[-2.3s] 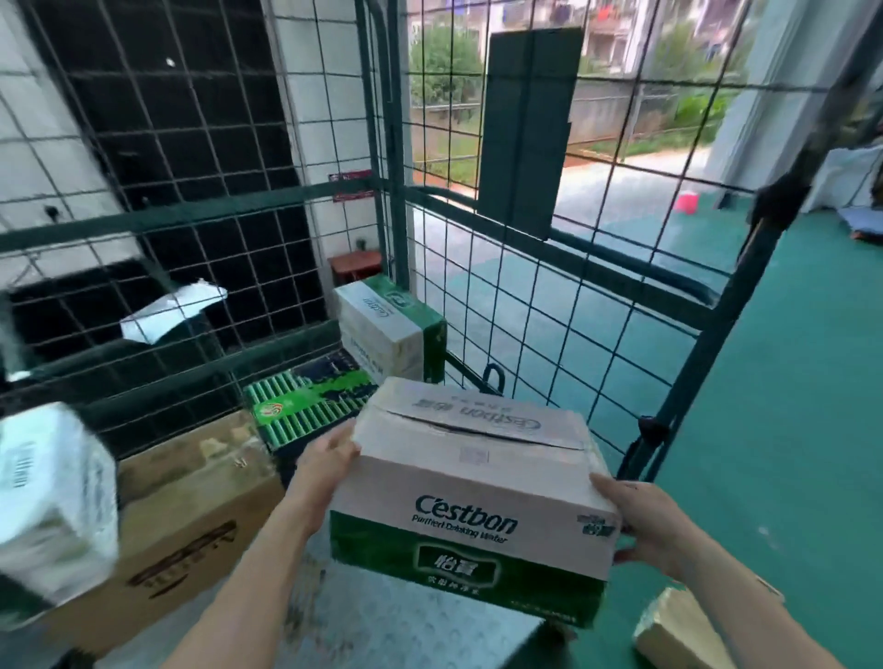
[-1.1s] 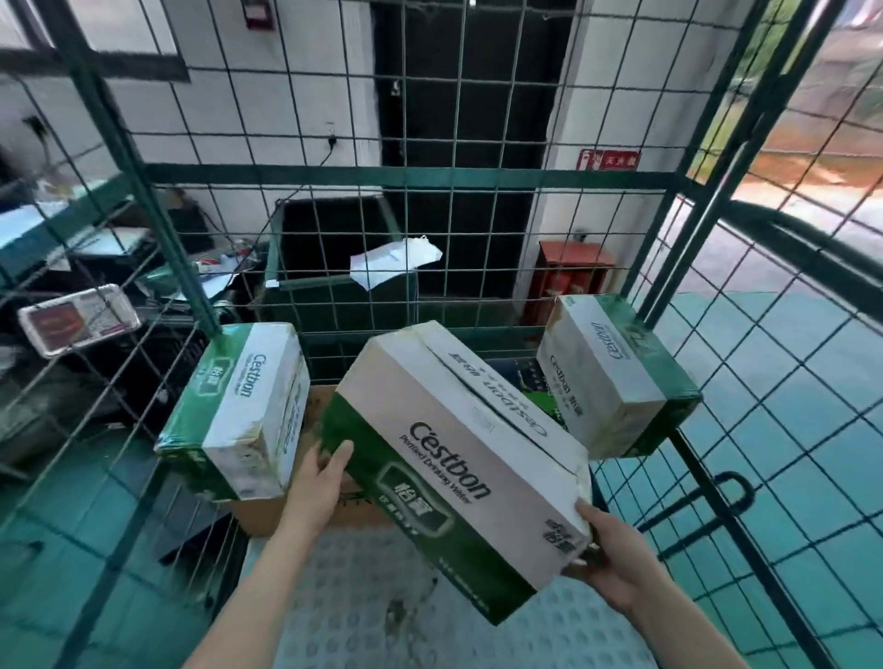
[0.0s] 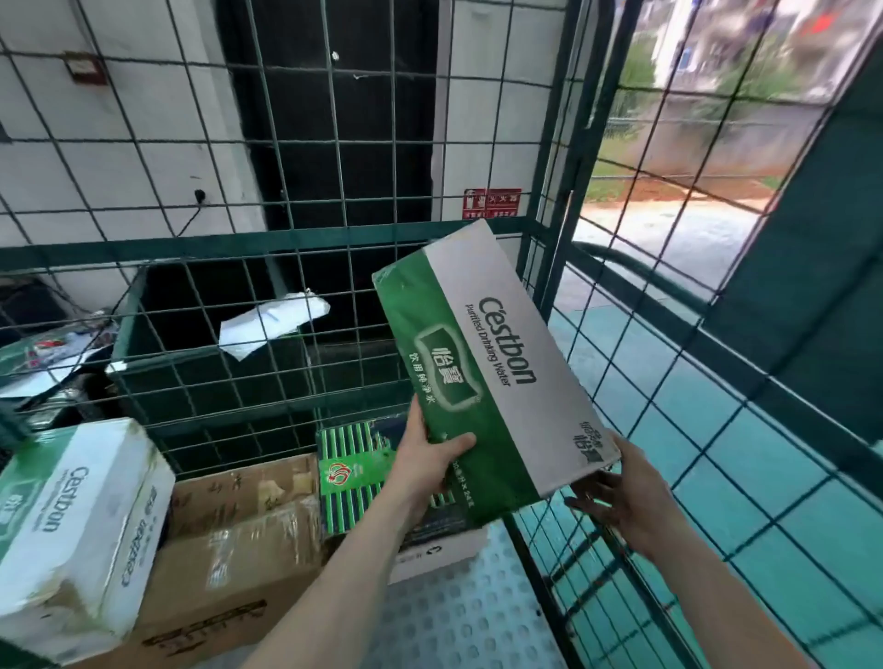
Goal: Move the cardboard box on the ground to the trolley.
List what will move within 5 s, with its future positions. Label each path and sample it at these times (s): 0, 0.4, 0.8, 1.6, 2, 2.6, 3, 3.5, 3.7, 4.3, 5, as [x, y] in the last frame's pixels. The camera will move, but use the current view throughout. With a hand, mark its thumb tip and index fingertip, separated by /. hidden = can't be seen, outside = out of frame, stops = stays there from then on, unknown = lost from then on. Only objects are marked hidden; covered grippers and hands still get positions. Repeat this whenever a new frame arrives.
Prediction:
green and white C'estbon box: [490, 372] [544, 373] [554, 352] [536, 324] [539, 328] [555, 381] hidden hidden hidden hidden hidden
left hand: [476, 441]/[442, 389] [533, 399]/[495, 349] [544, 367]/[501, 331] [545, 368]/[510, 316] [551, 369]/[509, 315] outside unknown
right hand: [604, 430]/[581, 442] [612, 397]/[611, 404] [580, 411]/[599, 375] [570, 373]/[581, 339] [587, 381]/[588, 337] outside unknown

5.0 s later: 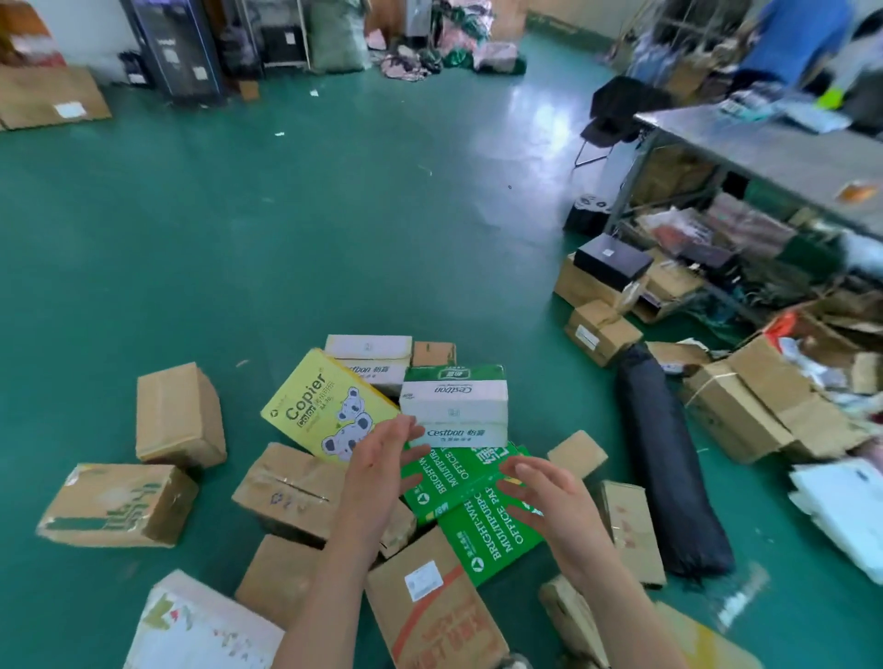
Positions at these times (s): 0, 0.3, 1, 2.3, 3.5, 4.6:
green and white C'estbon box: [455, 406] [455, 406] [455, 406] [458, 402] outside hidden
left hand: [403, 415]/[420, 418] [427, 378]/[442, 383] [433, 381]/[438, 388] [414, 397]/[401, 399] unknown
right hand: [520, 467]/[505, 462] [542, 441]/[527, 437] [504, 379]/[504, 383] [516, 392]/[508, 387] outside unknown

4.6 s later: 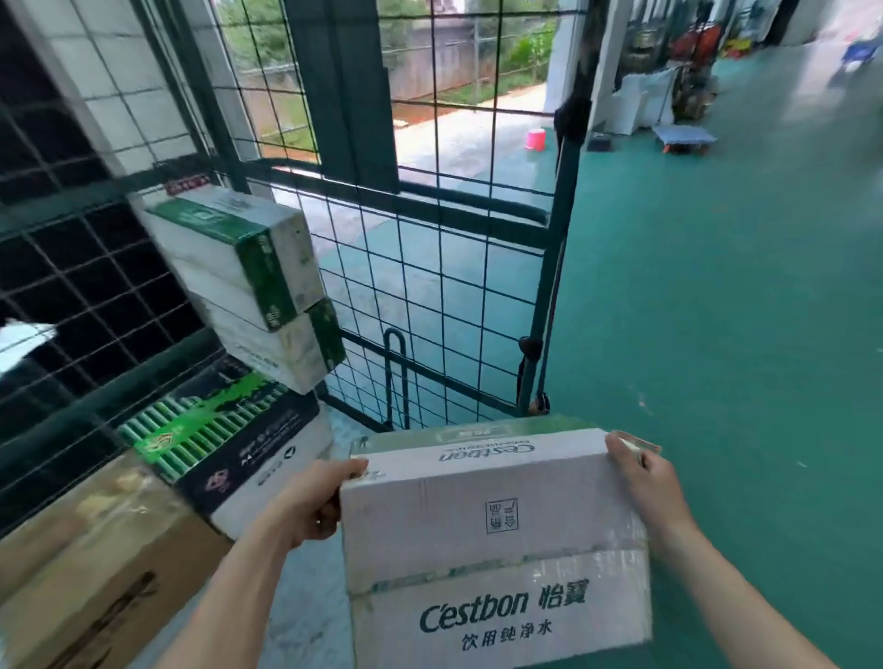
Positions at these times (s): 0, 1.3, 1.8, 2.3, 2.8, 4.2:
green and white C'estbon box: [499, 545] outside outside outside outside outside
left hand: [360, 468]/[343, 490] outside outside outside outside outside
right hand: [603, 426]/[604, 464] outside outside outside outside outside

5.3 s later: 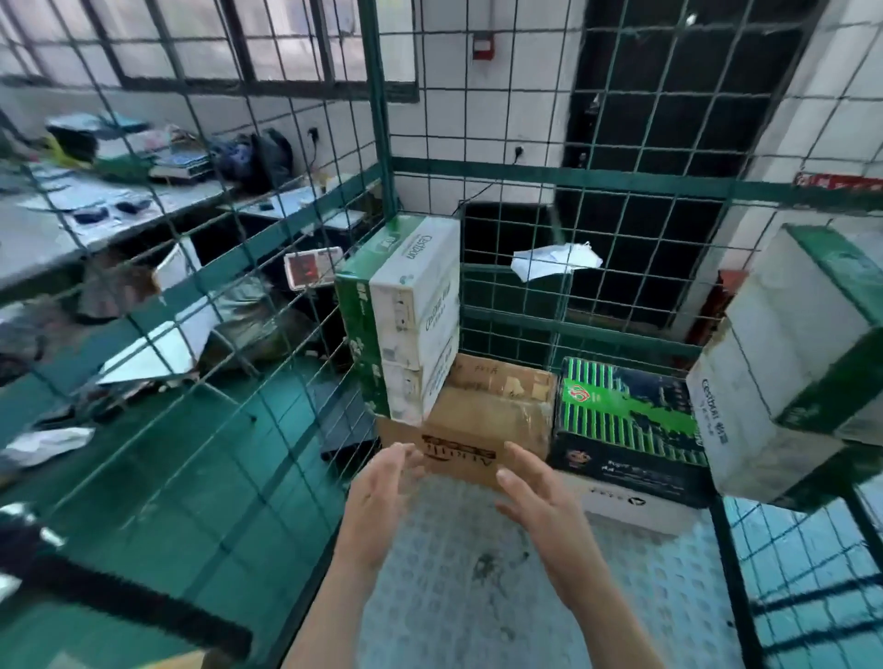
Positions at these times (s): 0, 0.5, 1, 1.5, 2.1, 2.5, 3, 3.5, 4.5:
left hand: [402, 448]/[426, 446] outside/[203, 667] outside unknown
right hand: [497, 475]/[504, 440] [325, 659]/[329, 606] outside unknown

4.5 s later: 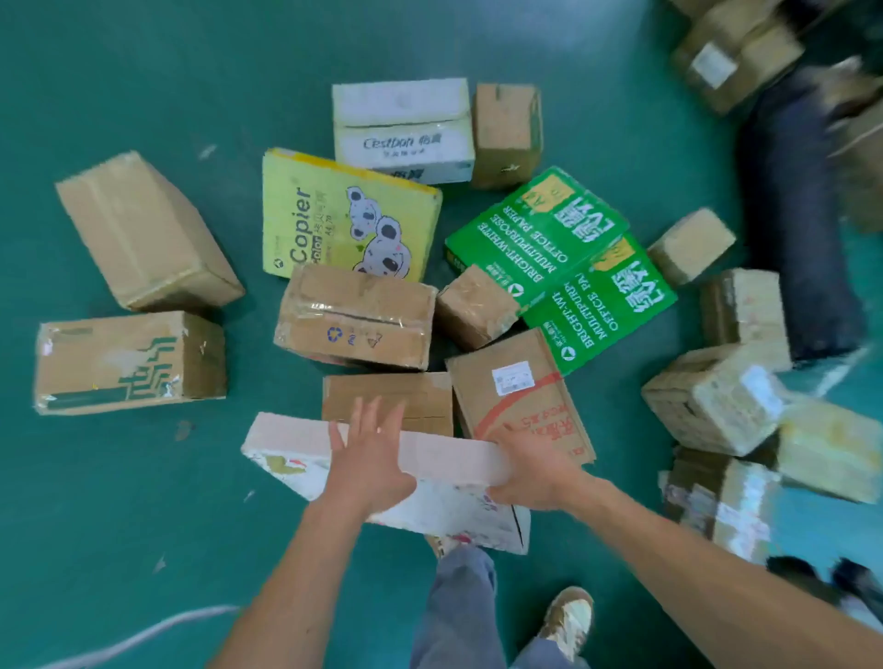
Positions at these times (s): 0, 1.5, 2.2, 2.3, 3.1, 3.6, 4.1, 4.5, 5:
flat white floral box: [393, 476] hidden hidden outside outside outside outside outside outside

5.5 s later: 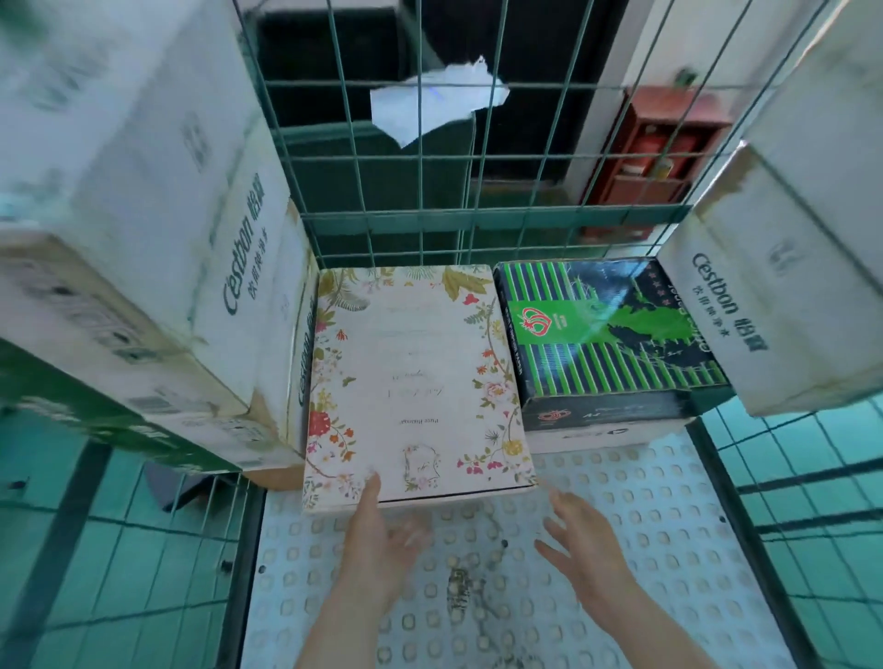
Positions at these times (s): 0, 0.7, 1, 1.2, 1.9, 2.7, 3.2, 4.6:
left hand: [381, 471]/[393, 496] outside unknown
right hand: [547, 493]/[558, 498] outside unknown

